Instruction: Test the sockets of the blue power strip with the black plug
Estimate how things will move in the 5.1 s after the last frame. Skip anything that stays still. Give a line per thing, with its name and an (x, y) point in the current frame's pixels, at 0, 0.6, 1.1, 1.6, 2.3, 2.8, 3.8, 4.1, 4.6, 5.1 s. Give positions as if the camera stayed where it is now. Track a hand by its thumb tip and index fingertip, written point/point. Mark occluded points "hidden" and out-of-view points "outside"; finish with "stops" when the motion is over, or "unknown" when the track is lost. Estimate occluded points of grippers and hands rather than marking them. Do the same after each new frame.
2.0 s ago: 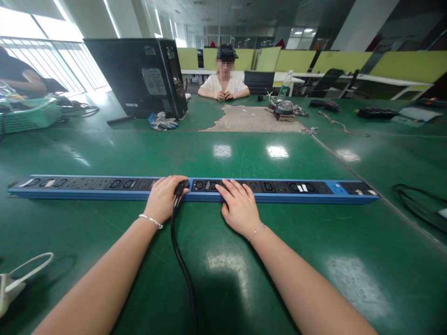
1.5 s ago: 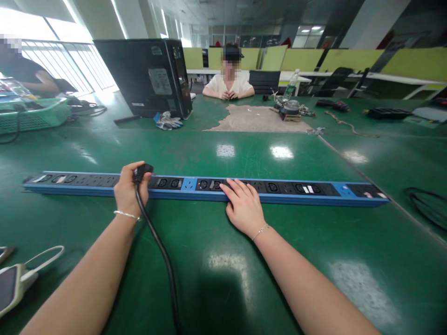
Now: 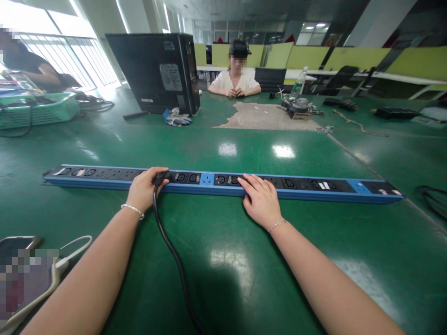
black plug with cable: (162, 177) (162, 177) (162, 177) (152, 169) (201, 174) (205, 179) (206, 185) (206, 184) (205, 180) (232, 170)
left hand: (168, 180)/(166, 170) (169, 179)/(167, 170) (169, 179)/(166, 169) (159, 171)/(154, 161) (207, 177)/(204, 166) (209, 181)/(209, 171) (201, 184)/(203, 170) (201, 184)/(203, 171) (202, 181)/(205, 172) (214, 188)/(205, 172)
right hand: (248, 195)/(239, 180) (247, 195)/(239, 179) (246, 196)/(240, 178) (246, 196)/(240, 178) (246, 196)/(240, 179) (246, 196)/(240, 179) (203, 187)/(201, 174) (203, 186)/(201, 174) (208, 182)/(204, 170) (228, 170)/(231, 162)

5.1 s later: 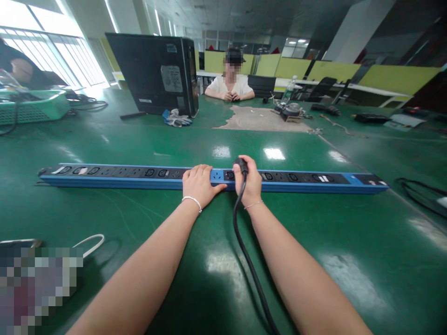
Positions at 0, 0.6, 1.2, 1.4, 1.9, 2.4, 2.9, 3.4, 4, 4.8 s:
black plug with cable: (242, 166) (265, 171) (260, 170) (259, 172) (259, 175) stops
left hand: (224, 183)/(214, 169) (225, 184)/(214, 168) (225, 184)/(213, 168) (225, 184)/(213, 168) (225, 184)/(213, 168) (225, 184)/(214, 168) (235, 184)/(225, 169) (250, 187)/(243, 168) (248, 186)/(249, 173) (250, 188)/(248, 171)
right hand: (239, 166)/(240, 158) (260, 169)/(259, 164) (254, 171)/(252, 163) (253, 171)/(252, 163) (253, 175)/(252, 166) (255, 177)/(254, 167) stops

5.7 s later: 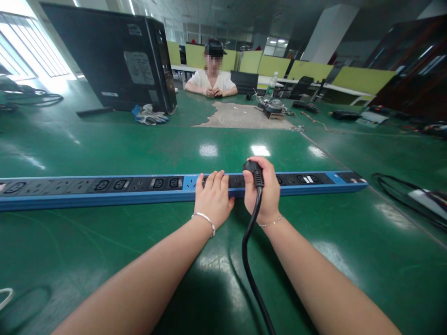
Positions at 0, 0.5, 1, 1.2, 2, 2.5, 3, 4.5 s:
black plug with cable: (254, 171) (297, 176) (294, 176) (296, 177) (300, 180) (300, 180) (299, 179) (334, 175)
right hand: (245, 173)/(247, 161) (303, 169)/(295, 167) (294, 173)/(289, 167) (293, 177)/(289, 168) (293, 177)/(289, 169) (293, 176)/(289, 169) (292, 176)/(289, 169) (334, 173)/(332, 171)

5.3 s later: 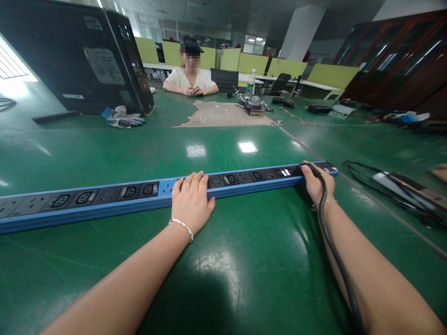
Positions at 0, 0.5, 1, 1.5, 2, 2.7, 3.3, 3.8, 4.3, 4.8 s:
black plug with cable: (305, 167) (319, 164) (318, 166) (317, 168) (314, 167) (308, 167) (308, 168) (287, 167) (276, 169) (275, 172)
right hand: (303, 167)/(302, 165) (323, 164)/(319, 161) unknown

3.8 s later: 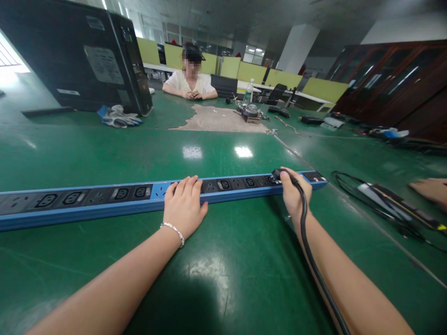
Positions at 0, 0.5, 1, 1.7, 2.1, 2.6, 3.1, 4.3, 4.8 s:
black plug with cable: (279, 175) (268, 176) (267, 179) (267, 180) (248, 182) (216, 180) (210, 181) (213, 187) (211, 188)
right hand: (284, 173)/(281, 170) (268, 176)/(268, 170) (265, 180)/(263, 175) (264, 181)/(264, 176) (249, 182)/(246, 176) (213, 179)/(212, 172) (206, 182)/(209, 174) (209, 190)/(210, 176) (210, 190)/(207, 175)

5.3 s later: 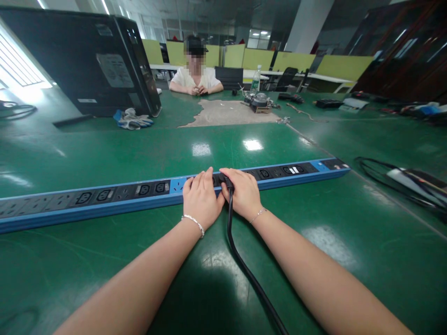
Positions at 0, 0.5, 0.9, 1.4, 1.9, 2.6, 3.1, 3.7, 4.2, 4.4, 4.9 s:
black plug with cable: (226, 181) (233, 171) (218, 180) (212, 186) (162, 177) (169, 183) (174, 186) (176, 192) (178, 188) (176, 187) (175, 190)
left hand: (221, 188)/(213, 169) (208, 189)/(205, 164) (208, 191)/(211, 168) (218, 185)/(219, 177) (162, 171)/(157, 161) (176, 185)/(177, 176) (182, 189)/(186, 181) (182, 190)/(186, 183) (183, 191)/(187, 178) (183, 191)/(182, 175) (183, 189)/(182, 177)
right hand: (224, 184)/(220, 171) (229, 175)/(229, 165) (215, 183)/(214, 171) (213, 190)/(210, 178) (217, 193)/(210, 181) stops

